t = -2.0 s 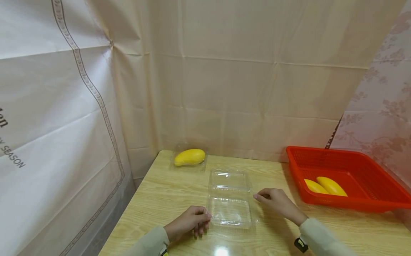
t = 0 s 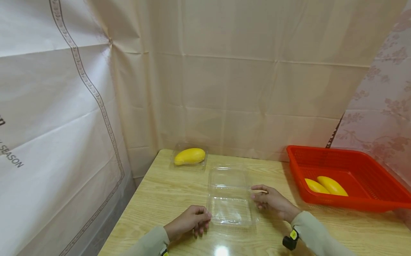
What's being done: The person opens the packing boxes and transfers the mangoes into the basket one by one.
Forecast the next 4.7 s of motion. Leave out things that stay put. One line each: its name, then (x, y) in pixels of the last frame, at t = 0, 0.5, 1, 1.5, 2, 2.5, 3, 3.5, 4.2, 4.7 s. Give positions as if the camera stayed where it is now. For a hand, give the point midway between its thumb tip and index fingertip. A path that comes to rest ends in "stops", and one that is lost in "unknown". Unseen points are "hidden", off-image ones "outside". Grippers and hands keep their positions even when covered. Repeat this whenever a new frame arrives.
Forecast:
empty clear plastic clamshell box: (230, 197) (230, 196) (230, 195) (232, 204) (232, 205) (232, 206) (231, 205) (231, 204) (231, 204) (231, 200)
right hand: (251, 192) (251, 191) (252, 188) (255, 193) (256, 199) (257, 205) (257, 207) (257, 206) (256, 208) (257, 213)

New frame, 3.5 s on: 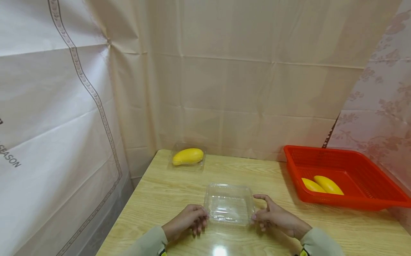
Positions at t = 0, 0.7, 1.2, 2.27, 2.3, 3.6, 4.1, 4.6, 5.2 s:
empty clear plastic clamshell box: (229, 203) (229, 203) (229, 200) (242, 179) (243, 178) (248, 164) stops
left hand: (209, 216) (210, 216) (210, 214) (223, 188) (224, 187) (233, 169) (233, 169) (233, 169) (230, 175)
right hand: (255, 205) (254, 207) (255, 212) (264, 191) (264, 190) (267, 173) (267, 172) (268, 171) (269, 177)

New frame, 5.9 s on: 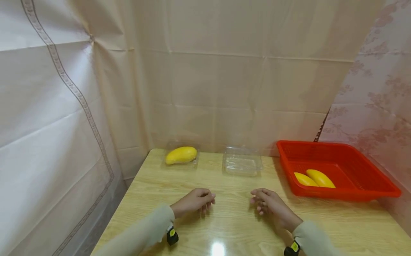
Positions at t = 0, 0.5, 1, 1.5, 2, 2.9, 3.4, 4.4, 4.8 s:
left hand: (215, 199) (216, 217) (210, 212) (198, 197) (183, 181) (166, 167) (161, 165) (162, 161) (164, 161)
right hand: (253, 191) (250, 205) (245, 204) (234, 197) (226, 188) (213, 176) (207, 171) (197, 165) (195, 163)

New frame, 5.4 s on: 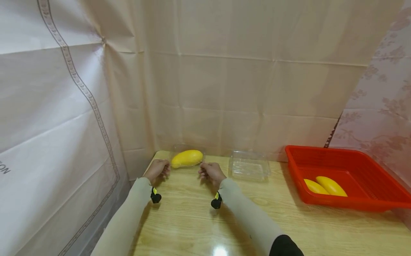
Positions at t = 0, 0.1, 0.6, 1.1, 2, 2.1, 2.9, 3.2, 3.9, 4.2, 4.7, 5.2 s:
clear plastic clamshell box with mango: (187, 159) (187, 159) (189, 160) (192, 165) (200, 179) (202, 181) (212, 196) (215, 202) (217, 211) stops
left hand: (171, 165) (171, 165) (172, 168) (173, 175) (180, 190) (182, 193) (190, 209) (192, 216) (195, 224) stops
right hand: (201, 167) (201, 167) (204, 168) (209, 175) (221, 192) (224, 195) (236, 213) (239, 220) (242, 229) (242, 230) (242, 230) (247, 231)

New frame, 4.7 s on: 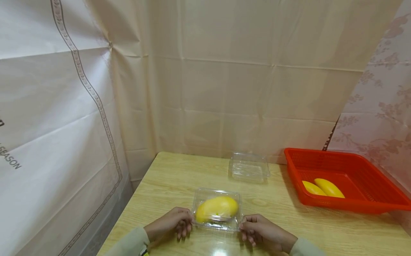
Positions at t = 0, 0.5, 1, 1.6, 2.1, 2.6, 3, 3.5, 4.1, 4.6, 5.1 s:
right hand: (241, 228) (246, 229) (224, 226) (200, 222) (197, 221) (197, 222) (198, 218) (202, 220) (218, 223) (215, 220) (215, 208)

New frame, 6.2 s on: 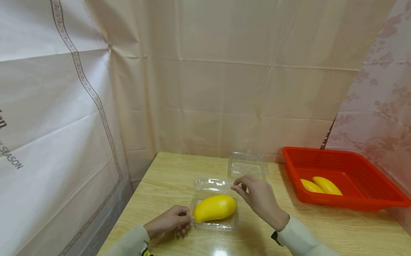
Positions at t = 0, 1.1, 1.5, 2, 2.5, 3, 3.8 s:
right hand: (234, 187) (241, 175) (239, 180) (238, 183) (236, 186) (235, 189) (234, 189)

